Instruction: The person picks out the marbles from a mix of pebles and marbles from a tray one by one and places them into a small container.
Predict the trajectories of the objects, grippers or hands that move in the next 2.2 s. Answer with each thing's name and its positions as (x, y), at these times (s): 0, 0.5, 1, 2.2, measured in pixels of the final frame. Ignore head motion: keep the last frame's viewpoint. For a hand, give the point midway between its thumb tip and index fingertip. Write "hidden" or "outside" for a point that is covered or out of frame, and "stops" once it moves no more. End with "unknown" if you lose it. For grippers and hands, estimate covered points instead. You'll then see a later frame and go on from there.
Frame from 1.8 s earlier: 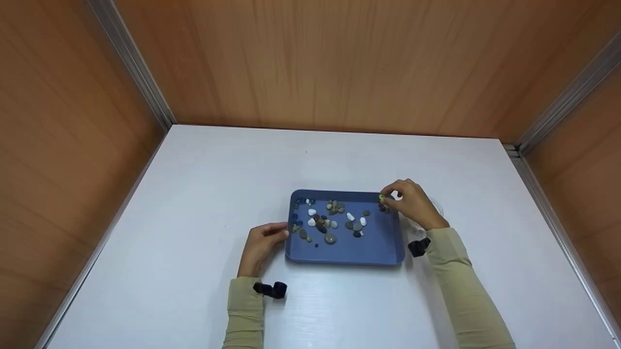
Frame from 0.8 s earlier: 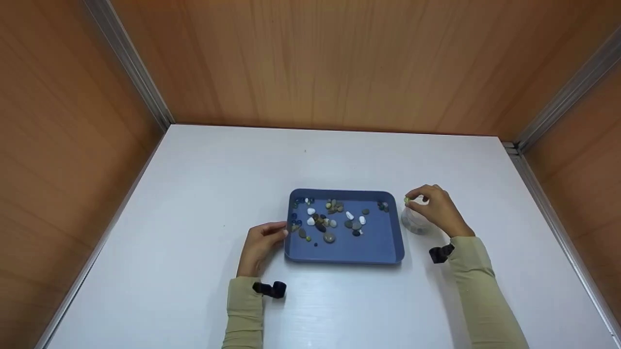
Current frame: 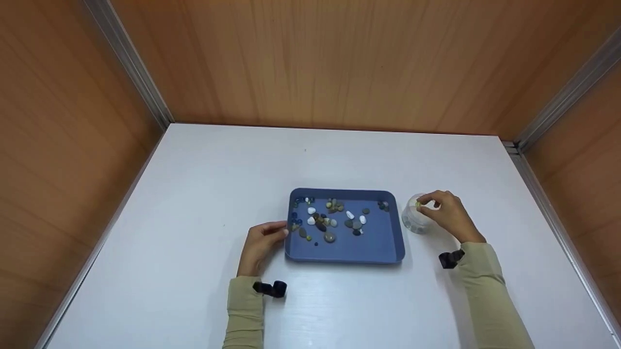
right hand: (414, 206) (415, 207) (413, 202) (369, 193)

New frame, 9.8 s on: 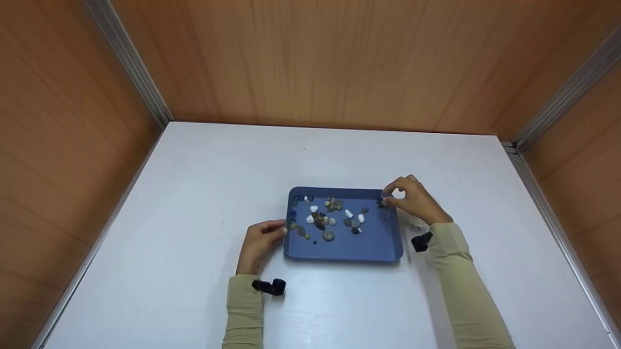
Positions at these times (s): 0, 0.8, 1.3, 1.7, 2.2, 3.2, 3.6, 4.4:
blue marble: (383, 197) (406, 197) (413, 197) hidden hidden hidden hidden hidden
right hand: (380, 198) (403, 199) (410, 200) (414, 199) (414, 200) (401, 194) (391, 191) (358, 193)

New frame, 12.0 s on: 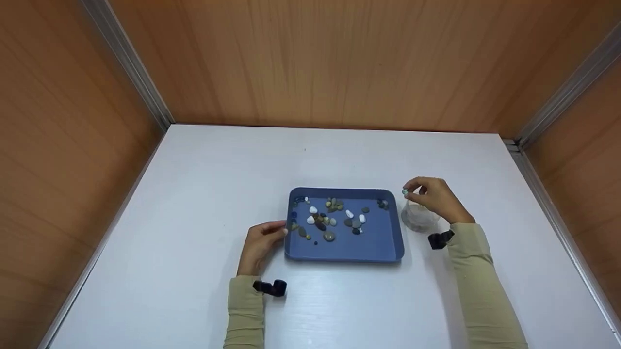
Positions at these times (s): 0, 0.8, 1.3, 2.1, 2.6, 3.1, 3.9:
clear greenish marble: (405, 192) (416, 199) (418, 199) hidden hidden hidden hidden
right hand: (400, 194) (412, 200) (414, 201) (415, 202) (413, 203) (404, 200) (370, 196)

